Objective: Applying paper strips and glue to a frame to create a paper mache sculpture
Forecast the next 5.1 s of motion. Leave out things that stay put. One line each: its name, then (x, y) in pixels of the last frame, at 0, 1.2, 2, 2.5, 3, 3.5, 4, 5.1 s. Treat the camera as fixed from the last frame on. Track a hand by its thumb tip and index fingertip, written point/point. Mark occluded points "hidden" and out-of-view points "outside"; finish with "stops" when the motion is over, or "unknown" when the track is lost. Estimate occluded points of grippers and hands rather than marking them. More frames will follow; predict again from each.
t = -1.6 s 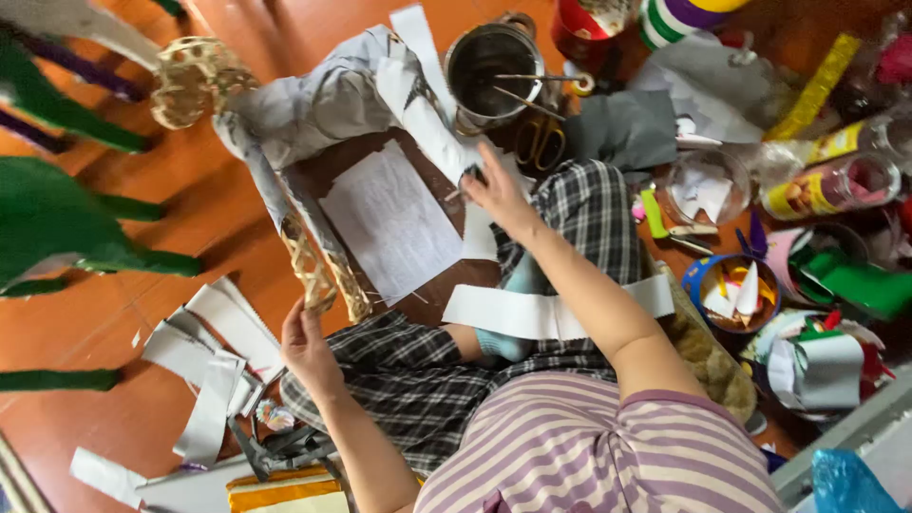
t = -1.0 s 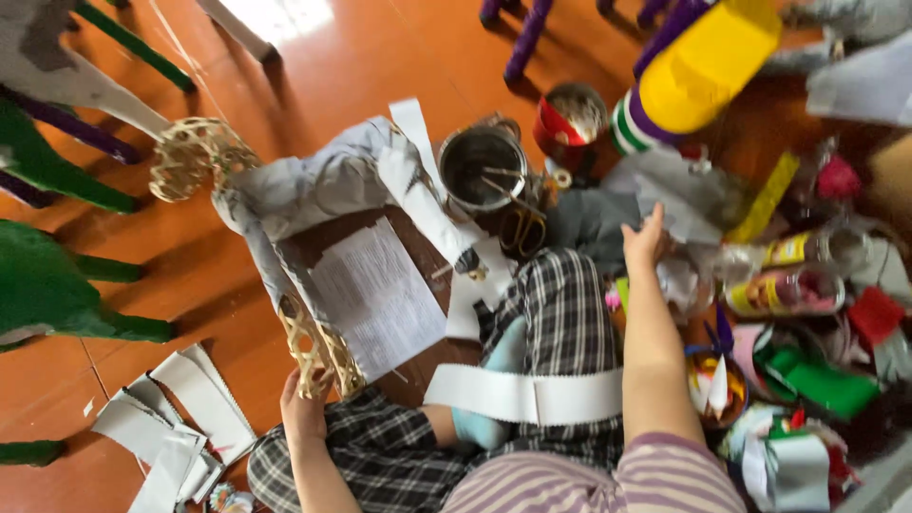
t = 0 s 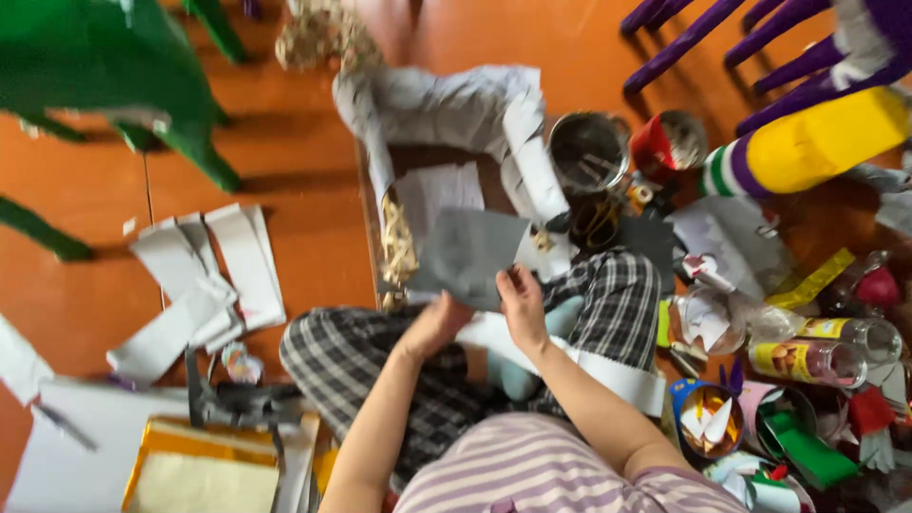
dark gray paper sheet: (473, 256) (385, 280) (396, 258) (404, 266) (419, 266) (410, 261) (402, 263) (403, 272)
long white paper strip: (570, 363) (570, 363) (570, 363) (570, 363) (570, 363) (570, 363) (570, 363) (523, 345)
left hand: (448, 284)/(464, 280) (348, 274)/(382, 275) (409, 237)/(375, 234) (434, 233)/(397, 217) (430, 239)/(403, 227) (428, 230)/(404, 219) (428, 236)/(407, 233) (423, 245)/(406, 234)
right hand: (500, 274)/(503, 289) (426, 302)/(420, 290) (411, 245)/(411, 235) (414, 243)/(408, 239) (428, 281)/(427, 286) (423, 260)/(423, 245) (415, 238)/(403, 232) (494, 331)/(497, 310)

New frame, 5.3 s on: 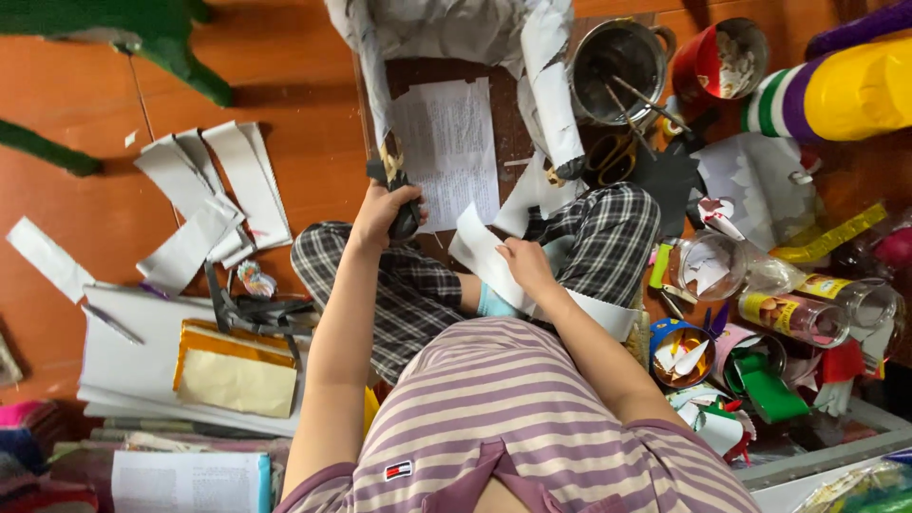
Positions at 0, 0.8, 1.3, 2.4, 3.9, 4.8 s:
dark gray paper sheet: (402, 211) (399, 214) (400, 217) (394, 216) (396, 234) (396, 234)
long white paper strip: (510, 271) (586, 199) (575, 214) (486, 254) (426, 219) (392, 200)
left hand: (419, 190)/(406, 176) (420, 192)/(410, 186) (421, 191)/(409, 182) (339, 178)/(355, 188) (383, 221)/(379, 216) (353, 208)/(366, 210)
right hand: (497, 248)/(504, 254) (588, 89)/(598, 73) (568, 101)/(579, 87) (433, 204)/(420, 196) (409, 227)/(392, 213) (440, 201)/(454, 217)

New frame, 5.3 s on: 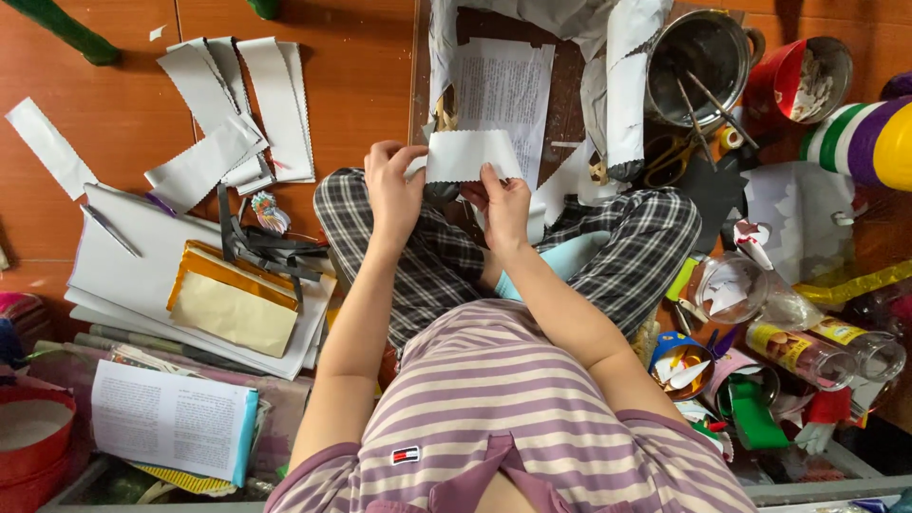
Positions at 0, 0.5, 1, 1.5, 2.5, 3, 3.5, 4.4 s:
long white paper strip: (470, 154) (478, 158) (471, 156) (467, 203) (364, 74) (523, 120) (483, 116) outside
left hand: (421, 170)/(421, 148) (477, 180)/(431, 136) (468, 167)/(432, 140) (465, 164)/(447, 138) (336, 27)/outside (496, 133)/(469, 92) (470, 148)/(441, 124) (484, 8)/outside
right hand: (483, 162)/(491, 179) (484, 164)/(486, 179) (471, 168)/(474, 178) (439, 122)/(440, 137) (432, 137)/(458, 114) (467, 136)/(478, 148) (475, 136)/(463, 157) (437, 144)/(449, 103)

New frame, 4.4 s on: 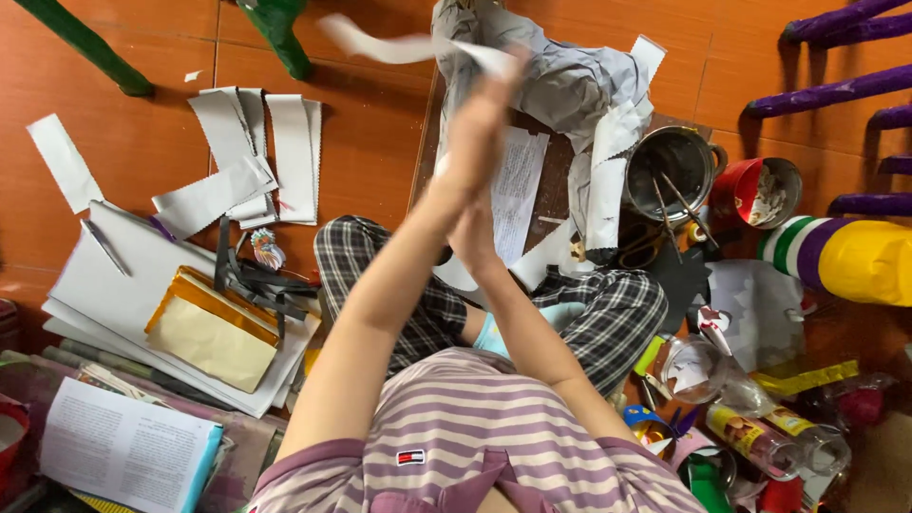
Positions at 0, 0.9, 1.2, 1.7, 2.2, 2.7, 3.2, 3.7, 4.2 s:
long white paper strip: (449, 54) (500, 174) (440, 178) (419, 144) (518, 49) (486, 141) (430, 154) (424, 52) (482, 122)
left hand: (498, 108)/(506, 91) (472, 196)/(451, 173) (489, 199)/(463, 156) (442, 144)/(379, 96) (527, 114)/(530, 43) (470, 163)/(447, 143) (487, 188)/(446, 128) (440, 82)/(415, 24) (476, 134)/(449, 110)
right hand: (443, 209)/(458, 175) (467, 170)/(461, 176) (454, 153)/(448, 172) (446, 136)/(435, 159) (445, 170)/(460, 158) (467, 160)/(464, 177) (443, 122)/(451, 136) (437, 138)/(468, 105) (461, 132)/(459, 143)

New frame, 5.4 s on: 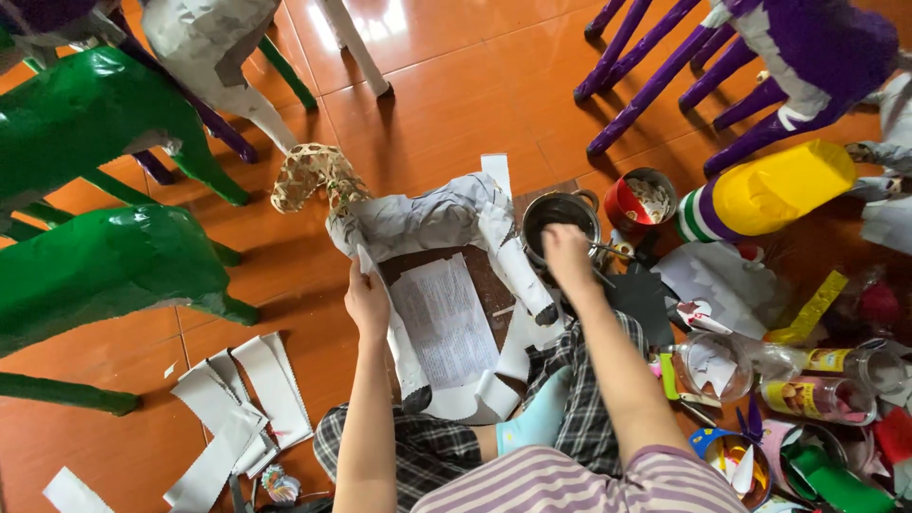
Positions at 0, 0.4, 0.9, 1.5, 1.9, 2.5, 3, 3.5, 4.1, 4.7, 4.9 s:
long white paper strip: (398, 339) (402, 344) (401, 349) (390, 331) (391, 330) (389, 322) (393, 328) (393, 335) (398, 338) (397, 329) (396, 327)
thin glue brush: (581, 261) (581, 261) (557, 280) (486, 262) (384, 287) (567, 230) (587, 267) stops
left hand: (370, 276)/(356, 257) (377, 273)/(368, 258) (376, 263)/(370, 249) (350, 270)/(345, 252) (360, 286)/(343, 255) (364, 273)/(347, 249) (344, 255)/(357, 248) (381, 269)/(363, 270) (391, 278)/(347, 259) (416, 341)/(411, 340) (403, 340)/(405, 334)
right hand: (541, 236)/(542, 231) (592, 266)/(587, 257) (565, 292)/(561, 292) (488, 269)/(482, 261) (416, 300)/(405, 293) (588, 253)/(583, 248) (387, 294)/(392, 296) (382, 274)/(386, 279) (352, 261)/(366, 266) (358, 247)/(361, 267) (362, 250)/(358, 272)

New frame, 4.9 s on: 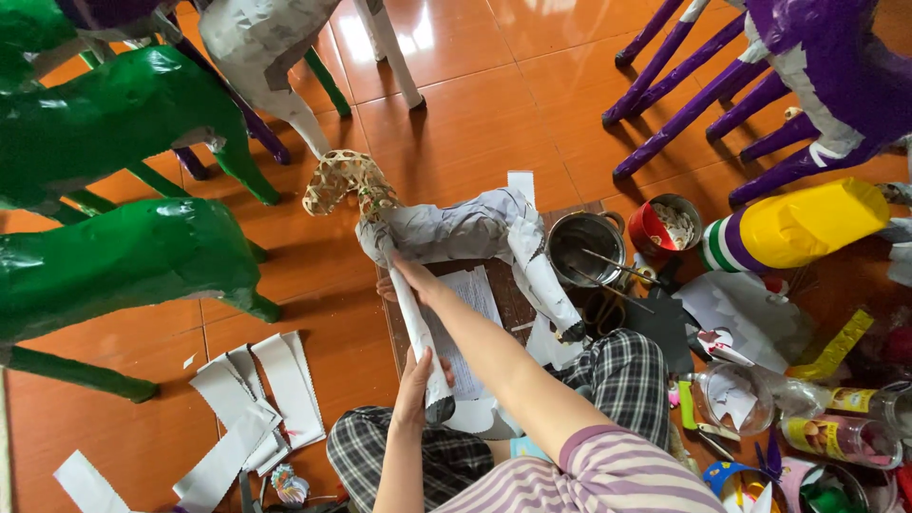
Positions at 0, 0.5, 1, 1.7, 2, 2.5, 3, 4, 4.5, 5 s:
paper-covered bamboo horse frame: (447, 231) (445, 225) (453, 217) (370, 223) (372, 227) (382, 223) stops
dark gray paper sheet: (439, 410) (435, 378) (479, 373) (472, 372) hidden hidden hidden hidden hidden hidden
dark gray paper sheet: (656, 325) (656, 325) (656, 325) (656, 325) (656, 325) (656, 325) (656, 325) (491, 368) (486, 377) (485, 379)
long white paper strip: (418, 335) (413, 311) (437, 284) (476, 296) hidden hidden hidden hidden hidden hidden
left hand: (427, 348)/(427, 342) (406, 355)/(395, 356) (410, 379)/(425, 356) (474, 403)/(433, 341) (480, 350)/(440, 321) (455, 333)/(429, 319) (401, 385)/(398, 380) (477, 385)/(481, 388) (498, 392)/(496, 392) (483, 388)/(476, 384)
right hand: (388, 255)/(382, 277) (411, 334)/(416, 328) (454, 342)/(443, 322) (531, 351)/(527, 339) (537, 376)/(531, 359) (666, 327)/(661, 328) (680, 346)/(689, 342) (490, 415)/(499, 414) (494, 393)/(495, 384) (696, 367)/(717, 368)

